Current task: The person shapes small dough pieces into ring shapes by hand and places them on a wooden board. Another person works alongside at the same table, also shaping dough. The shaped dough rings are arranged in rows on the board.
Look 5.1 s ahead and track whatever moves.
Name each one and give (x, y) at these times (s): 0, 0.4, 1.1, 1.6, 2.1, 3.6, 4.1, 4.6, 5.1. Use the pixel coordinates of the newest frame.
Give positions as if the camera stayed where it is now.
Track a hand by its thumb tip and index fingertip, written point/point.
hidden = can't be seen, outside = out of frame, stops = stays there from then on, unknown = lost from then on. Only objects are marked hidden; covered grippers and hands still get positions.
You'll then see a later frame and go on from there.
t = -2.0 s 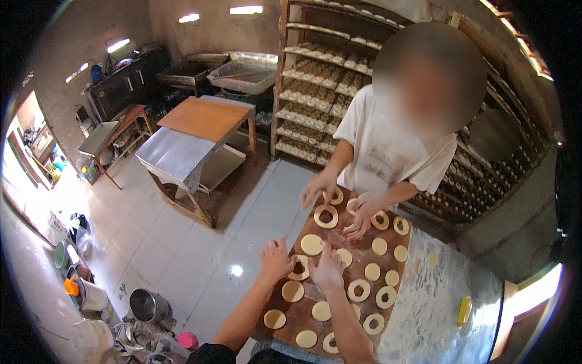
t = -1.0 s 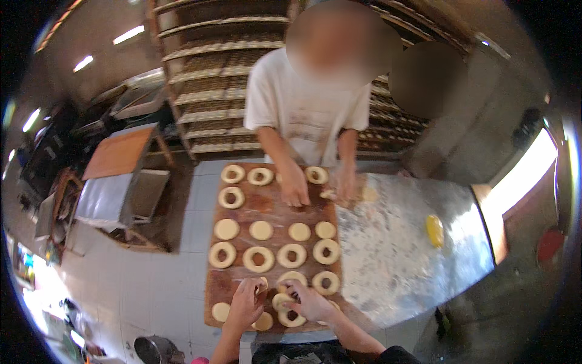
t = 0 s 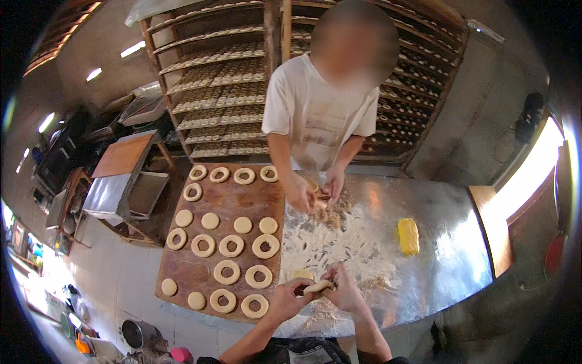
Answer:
round dough piece: (301, 275) (301, 275) (301, 275) (301, 275) (301, 275) (301, 275) (303, 280) (307, 285) (303, 291)
round dough piece: (318, 287) (275, 281) (208, 278) (202, 274) (197, 267) stops
left hand: (316, 291)/(313, 283) (276, 283)/(269, 262) (213, 272)/(215, 271) (205, 265)/(207, 264) (201, 251)/(190, 239) (187, 246)/(177, 229) (189, 242)/(178, 226) (303, 292)/(301, 289) (298, 289)/(298, 274)
right hand: (320, 282)/(327, 268) (297, 270)/(287, 262) (223, 270)/(211, 257) (213, 260)/(206, 252) (217, 250)/(234, 233) (194, 245)/(199, 220) (311, 279)/(318, 270) (311, 292)/(320, 277) (314, 293)/(308, 274)

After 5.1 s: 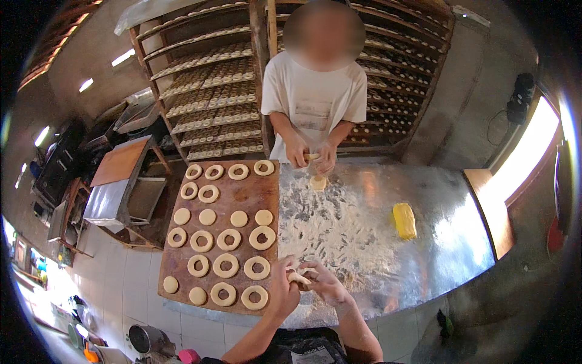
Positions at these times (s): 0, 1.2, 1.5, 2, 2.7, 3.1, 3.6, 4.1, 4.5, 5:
round dough piece: (299, 278) (188, 266) (175, 258) stops
round dough piece: (170, 284) (170, 284) (170, 284) (170, 284) (177, 287) (240, 291) (306, 283) (310, 288) stops
round dough piece: (197, 295) (197, 295) (197, 295) (197, 295) (197, 300) (271, 290) (330, 278) (300, 252) (308, 254) (317, 268)
left hand: (295, 278)/(294, 261) (190, 261)/(189, 260) (180, 249)/(179, 245) (186, 263)/(173, 247) (183, 297)/(178, 289) (242, 299)/(245, 289) (302, 292)/(303, 279) (304, 294)/(302, 277) (301, 261)/(297, 255) (314, 276)/(308, 266)
right hand: (312, 280)/(305, 262) (200, 252)/(194, 246) (175, 244)/(180, 240) (188, 260)/(186, 237) (208, 308)/(205, 299) (273, 299)/(273, 286) (330, 279)/(335, 270) (301, 254)/(308, 244) (307, 259)/(311, 246) (317, 270)/(320, 250)

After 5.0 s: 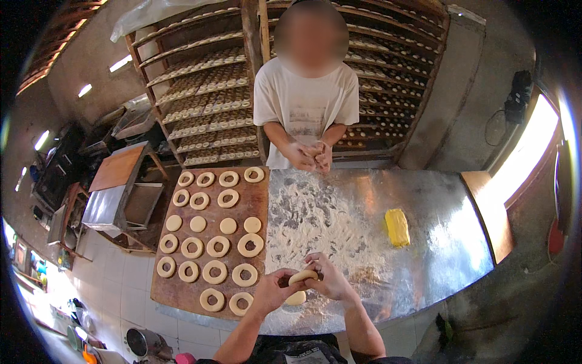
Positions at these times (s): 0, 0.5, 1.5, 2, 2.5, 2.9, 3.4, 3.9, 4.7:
round dough piece: (303, 277) (296, 283) (215, 303) (191, 303) (189, 299) (195, 295) (194, 297) (186, 297) (186, 297)
left hand: (301, 284)/(295, 274) (291, 282)/(285, 265) (209, 293)/(211, 289) (193, 292)/(194, 286) (184, 278)/(175, 269) (195, 293)/(183, 274) (192, 297)/(179, 276) (248, 298)/(245, 287) (297, 309)/(291, 299)
right hand: (305, 278)/(308, 258) (317, 264)/(305, 259) (219, 288)/(211, 281) (193, 291)/(192, 277) (200, 280)/(215, 265) (205, 297)/(207, 271) (226, 296)/(232, 273) (302, 296)/(309, 287) (301, 296)/(310, 274)

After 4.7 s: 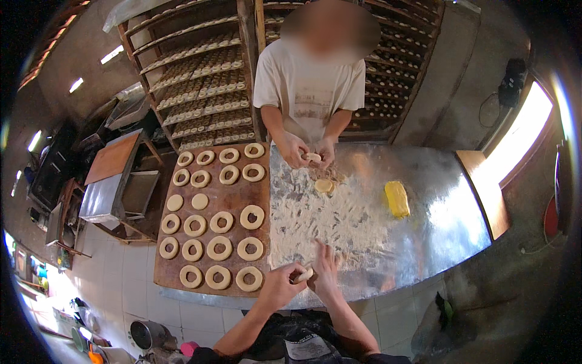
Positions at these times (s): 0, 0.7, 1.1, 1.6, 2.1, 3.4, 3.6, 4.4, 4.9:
round dough piece: (304, 275) (277, 277) (237, 284) (175, 276) (163, 274) stops
small round dough piece: (324, 186) (324, 186) (324, 186) (324, 186) (324, 186) (324, 186) (324, 186) (324, 186) (312, 200)
left hand: (305, 281)/(299, 271) (279, 274)/(273, 264) (229, 271)/(231, 271) (183, 271)/(184, 269) (163, 253)/(160, 250) (177, 277)/(163, 260) (176, 275)/(163, 259) (249, 266)/(247, 256) (284, 272)/(283, 263)
right hand: (308, 267)/(316, 244) (302, 260)/(281, 256) (253, 273)/(237, 258) (192, 268)/(173, 258) (169, 252)/(181, 240) (181, 275)/(181, 253) (204, 273)/(207, 254) (339, 213)/(340, 209) (325, 194)/(327, 184)

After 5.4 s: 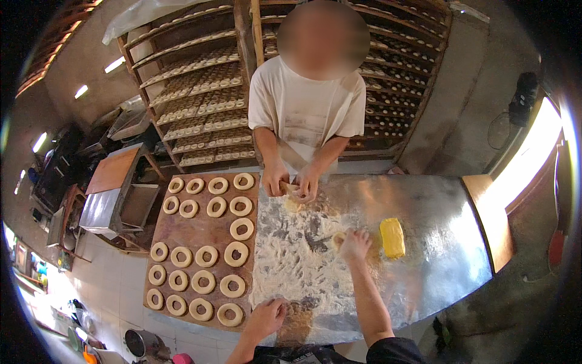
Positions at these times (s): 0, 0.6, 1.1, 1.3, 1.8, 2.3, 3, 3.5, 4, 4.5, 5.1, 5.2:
small round dough piece: (340, 240) (301, 279) (294, 294) (284, 290) (286, 295) (270, 287) (193, 240) (195, 236) (194, 234) (190, 233) stops
left hand: (286, 309)/(285, 303) (293, 292)/(292, 288) (296, 301)/(290, 288) (276, 291)/(270, 274) (276, 281)/(276, 276) (258, 275)/(260, 274) (184, 226)/(189, 229) (199, 231)/(191, 220) (196, 236)/(187, 223) (182, 237)/(176, 226) (195, 215)/(191, 212) (195, 211)/(191, 209)
right hand: (339, 241)/(349, 231) (310, 282)/(308, 271) (307, 279)/(305, 259) (291, 291)/(285, 274) (298, 273)/(279, 269) (283, 268)/(265, 269) (195, 221)/(198, 223) (206, 234)/(210, 210) (204, 241)/(208, 218) (216, 256)/(223, 241) (259, 311)/(260, 305) (263, 318)/(263, 312)

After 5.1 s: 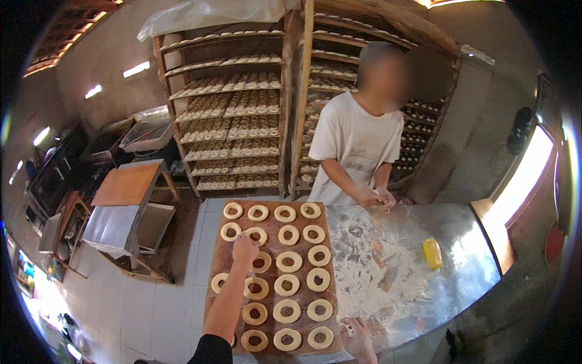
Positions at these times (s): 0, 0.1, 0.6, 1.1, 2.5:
left hand: (252, 243)/(246, 240) (251, 239)/(245, 237) (250, 234)/(243, 231) (243, 241)/(236, 229) outside
right hand: (344, 329)/(344, 323) (348, 334)/(348, 329) (356, 339)/(358, 330) (354, 343)/(354, 333) (412, 331)/(410, 326)

